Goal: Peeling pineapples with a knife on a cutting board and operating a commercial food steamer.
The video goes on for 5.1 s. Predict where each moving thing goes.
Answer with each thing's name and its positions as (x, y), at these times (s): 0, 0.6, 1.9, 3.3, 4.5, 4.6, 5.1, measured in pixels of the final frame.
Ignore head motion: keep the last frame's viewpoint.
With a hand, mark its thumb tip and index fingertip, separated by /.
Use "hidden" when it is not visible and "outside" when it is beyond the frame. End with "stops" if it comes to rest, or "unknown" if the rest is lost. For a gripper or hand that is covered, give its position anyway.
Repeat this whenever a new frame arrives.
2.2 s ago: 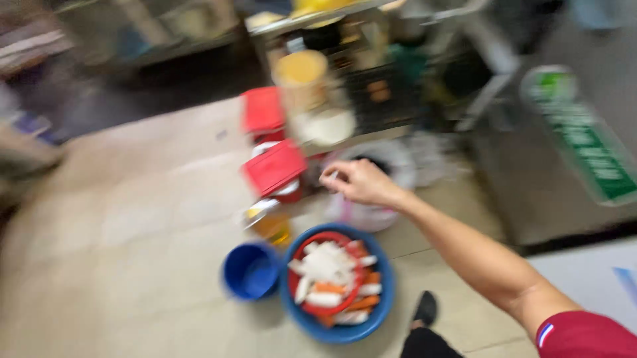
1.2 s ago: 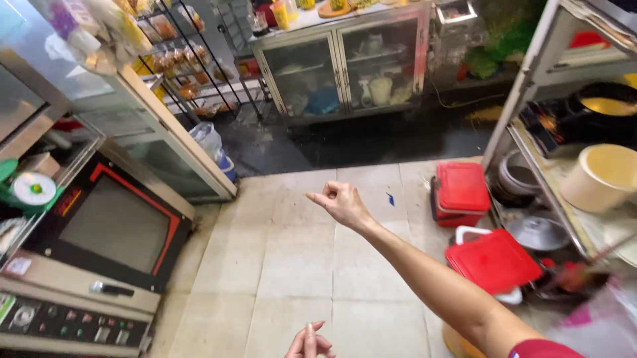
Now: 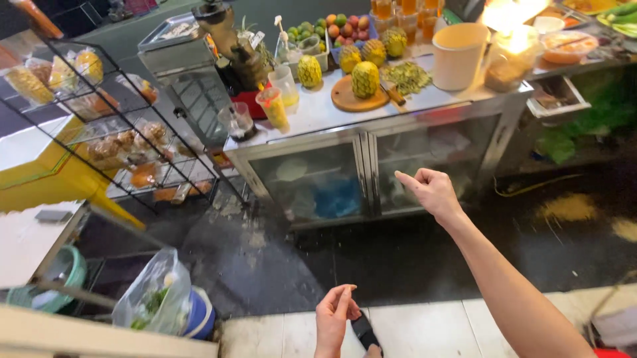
large kitchen knife: (389, 89) (389, 89) (375, 86) (378, 109) (372, 99) (368, 89) (375, 96)
peeled yellow pineapple: (365, 80) (365, 80) (364, 93) stops
left hand: (347, 290)/(355, 287) (371, 135)/(369, 132) (368, 99)/(356, 87) (366, 98)/(356, 90) stops
right hand: (401, 176)/(419, 193) (412, 103)/(422, 105) (383, 104)/(386, 101) (388, 119)/(387, 124) (380, 115)/(384, 112) (378, 109)/(382, 106) (383, 110)/(384, 109)

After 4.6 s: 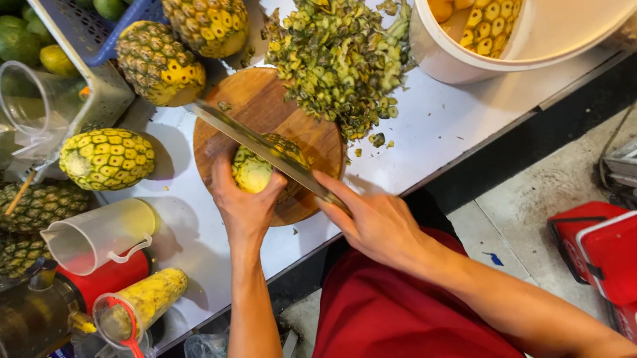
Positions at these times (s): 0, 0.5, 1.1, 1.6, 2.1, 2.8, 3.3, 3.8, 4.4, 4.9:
large kitchen knife: (271, 157) (300, 163) (302, 145) (295, 177) (277, 167) (298, 148) (291, 142) (315, 124) (279, 166) (285, 151)
left hand: (279, 170)/(241, 145) (278, 168)/(239, 145) (277, 172)/(242, 146) (283, 176)/(233, 146) (280, 177)/(235, 150) (278, 172)/(235, 146) (277, 170)/(234, 146) (274, 188)/(241, 144) (274, 169)/(233, 145) (274, 167)/(235, 145)
right hand: (334, 214)/(327, 174) (345, 209)/(336, 178) (341, 187)/(337, 174) (350, 225)/(342, 185) (335, 216)/(329, 178) (343, 187)/(334, 165) (339, 188)/(331, 166) (346, 178)/(341, 159) (336, 216)/(328, 177) (333, 195)/(324, 165)

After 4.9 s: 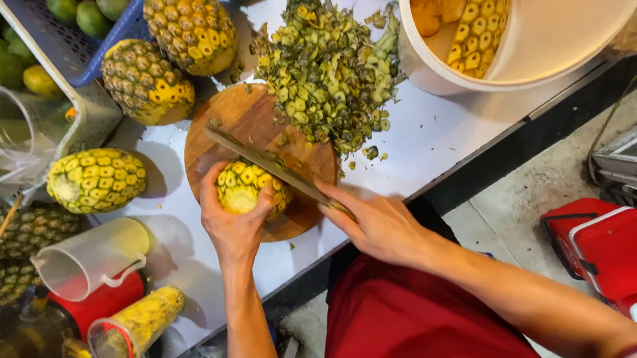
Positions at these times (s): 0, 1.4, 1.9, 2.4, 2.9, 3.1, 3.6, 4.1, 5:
large kitchen knife: (279, 171) (287, 211) (278, 204) (288, 198) (296, 173) (317, 203) (307, 184) (291, 202) (295, 192)
peeled yellow pineapple: (252, 188) (260, 210) (262, 216) (270, 204) (272, 192) (271, 185) (274, 188) (274, 206) (276, 197)
left hand: (267, 185)/(227, 164) (290, 208)/(241, 168) (290, 207)/(233, 170) (285, 209)/(231, 174) (283, 210)/(234, 174) (284, 208)/(236, 171) (286, 212)/(238, 173) (290, 218)/(230, 177) (289, 216)/(237, 180)
right hand: (329, 214)/(320, 182) (348, 260)/(336, 216) (333, 250)/(325, 206) (345, 243)/(335, 204) (340, 218)/(332, 191) (365, 248)/(352, 214) (350, 225)/(343, 200) (346, 245)/(337, 207) (340, 230)/(330, 196)

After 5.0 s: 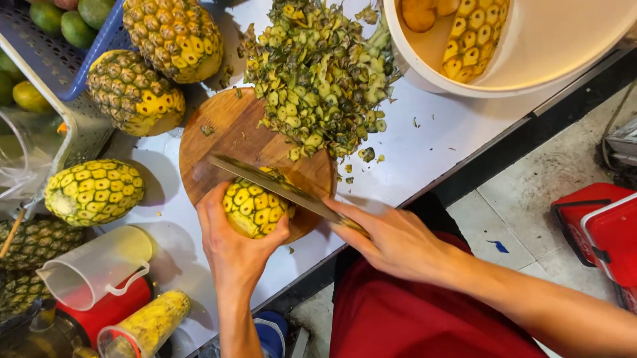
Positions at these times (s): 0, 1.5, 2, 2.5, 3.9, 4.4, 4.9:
large kitchen knife: (287, 192) (279, 206) (219, 215) (270, 175) hidden hidden hidden
peeled yellow pineapple: (259, 203) (217, 227) (149, 262) (123, 274) stops
partly peeled pineapple: (135, 93) (135, 93) (135, 93) (135, 93) (202, 161) hidden hidden
left hand: (282, 216)/(226, 181) (207, 249)/(217, 210) (177, 240)/(139, 240) (180, 177)/(127, 172) (248, 132)/(202, 72) outside outside
right hand: (335, 230)/(324, 195) (311, 238)/(306, 211) (264, 241)/(268, 221) (311, 214)/(307, 192) (357, 198)/(342, 167) unknown

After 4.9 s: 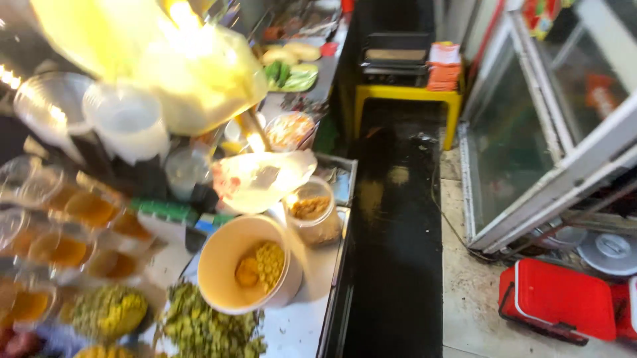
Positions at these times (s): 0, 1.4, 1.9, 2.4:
large kitchen knife: hidden (238, 317) (249, 320) (256, 332)
left hand: (276, 202)/(247, 176) outside outside outside
right hand: outside/(236, 329) (285, 343)/(275, 319) (293, 347)/(284, 323) (289, 354)/(279, 332)

